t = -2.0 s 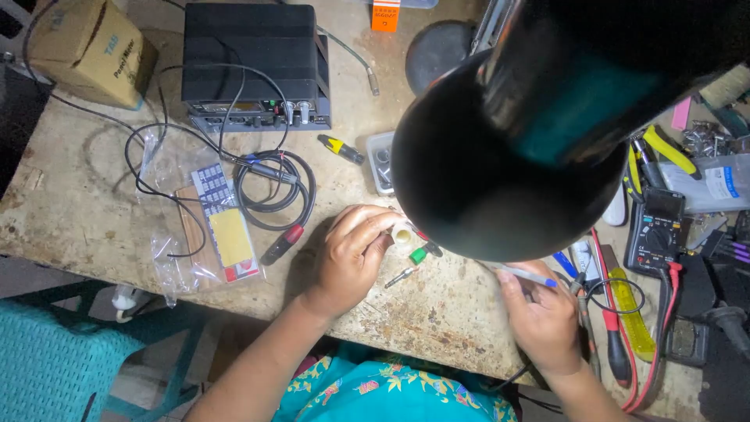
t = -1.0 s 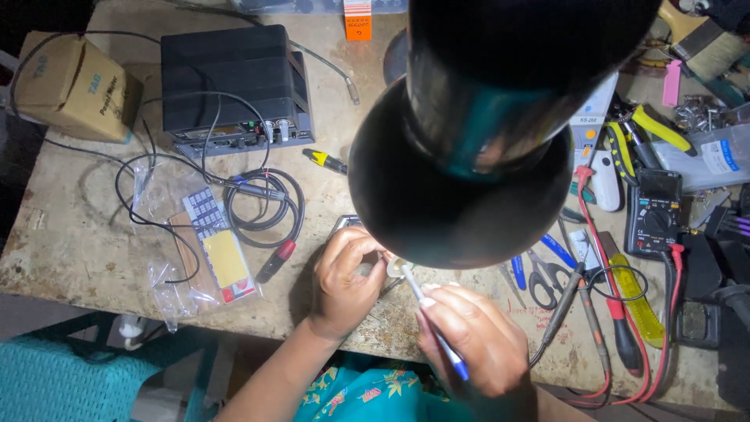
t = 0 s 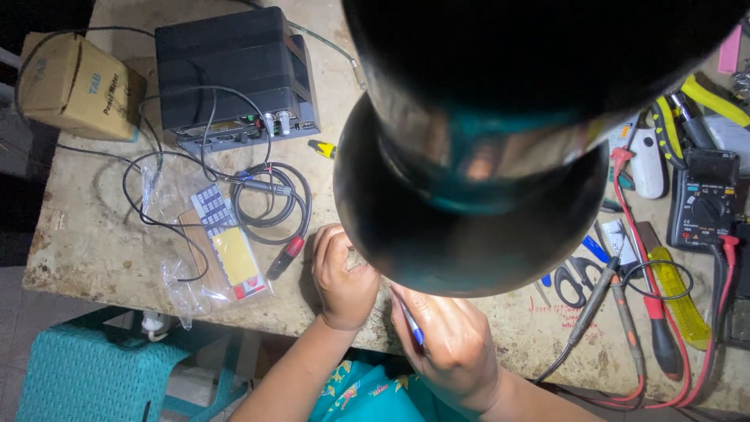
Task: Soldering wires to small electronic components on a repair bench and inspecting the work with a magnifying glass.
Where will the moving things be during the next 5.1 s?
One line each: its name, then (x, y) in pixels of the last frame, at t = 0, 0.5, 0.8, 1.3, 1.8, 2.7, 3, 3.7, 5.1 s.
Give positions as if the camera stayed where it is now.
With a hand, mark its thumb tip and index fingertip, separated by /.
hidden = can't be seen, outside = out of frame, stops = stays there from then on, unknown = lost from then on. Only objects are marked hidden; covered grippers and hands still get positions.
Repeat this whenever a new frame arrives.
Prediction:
white pen-shaped tool with blue end: (405, 314) (411, 315) (419, 315) (494, 298) (517, 304) (480, 307) (465, 306) (467, 305) (527, 273)
flux syringe with orange label: hidden hidden hidden (383, 252) (340, 211) (330, 206) stops
bare metal audio jack plug: (399, 286) (399, 286) (399, 286) (399, 286) (399, 286) (400, 280) (395, 279) (398, 279) (415, 277)
left hand: (357, 243)/(356, 251) (357, 242)/(350, 227) (353, 238)/(352, 243) (358, 237)/(363, 246) (341, 223)/(333, 206) (402, 284)/(402, 280) (400, 281)/(400, 281) (400, 280)/(399, 284) (406, 281)/(404, 281)
right hand: (396, 304)/(396, 280) (398, 301)/(404, 293) (404, 306)/(407, 291) (484, 308)/(485, 291) (531, 314)/(521, 307) (483, 325)/(478, 308) (465, 321)/(462, 307) (466, 318)/(462, 304) (522, 272)/(520, 268)

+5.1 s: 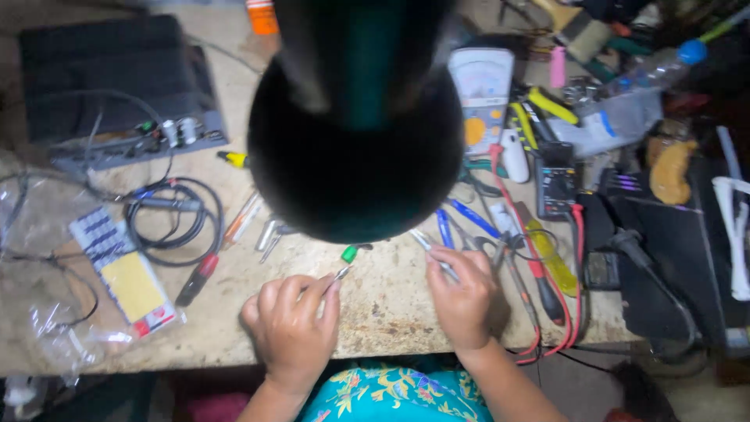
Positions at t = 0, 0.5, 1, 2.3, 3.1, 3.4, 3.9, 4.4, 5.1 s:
white pen-shaped tool with blue end: (438, 258) (411, 257) stops
soldering iron with grey and black handle: (633, 249) (633, 249) (636, 260) (655, 300) (503, 284) (475, 288) (455, 291) (400, 314) (428, 292)
bare metal audio jack plug: (340, 274) (347, 281) (340, 277) (335, 294) (335, 294) (335, 294) (335, 294) (335, 294) (342, 285)
thin solder wire: hidden hidden hidden hidden (242, 378) outside (284, 396) (367, 343) (346, 317)
left hand: (332, 281)/(330, 282) (340, 290)/(331, 281) (333, 283)/(325, 274) (276, 367)/(256, 355) outside/(166, 398) outside (320, 343)/(324, 338) (361, 349)/(366, 351) (340, 318)/(336, 314)
right hand: (433, 256)/(431, 252) (552, 321)/(545, 306) (645, 262)/(624, 263) (678, 356)/(664, 332) (512, 328)/(529, 300) (479, 316)/(491, 292) (460, 330)/(467, 302) (379, 356)/(390, 344) (423, 332)/(438, 291)

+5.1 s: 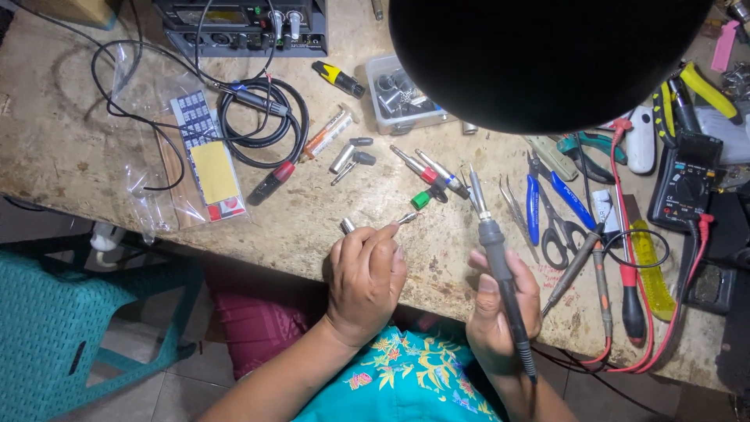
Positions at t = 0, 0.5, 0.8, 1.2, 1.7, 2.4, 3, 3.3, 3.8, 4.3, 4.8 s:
thin solder wire: (406, 248) (395, 227) (395, 224) hidden hidden hidden hidden hidden hidden hidden hidden
left hand: (397, 249)/(395, 244) (391, 233)/(391, 223) (392, 231)/(391, 229) stops
right hand: (485, 287)/(510, 252) (509, 271)/(505, 254) (517, 254)/(502, 243) (513, 255)/(500, 242) (512, 256)/(500, 243) (508, 261)/(499, 245) stops

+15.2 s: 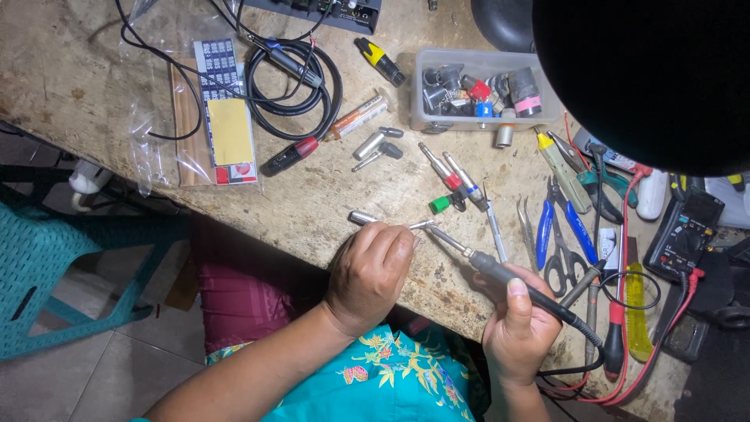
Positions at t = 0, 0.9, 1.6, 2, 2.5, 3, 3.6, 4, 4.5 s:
left hand: (408, 237)/(410, 235) (415, 237)/(411, 237) (420, 228)/(413, 228) (423, 228)/(415, 228) (415, 230)/(407, 227) (405, 234)/(399, 235) stops

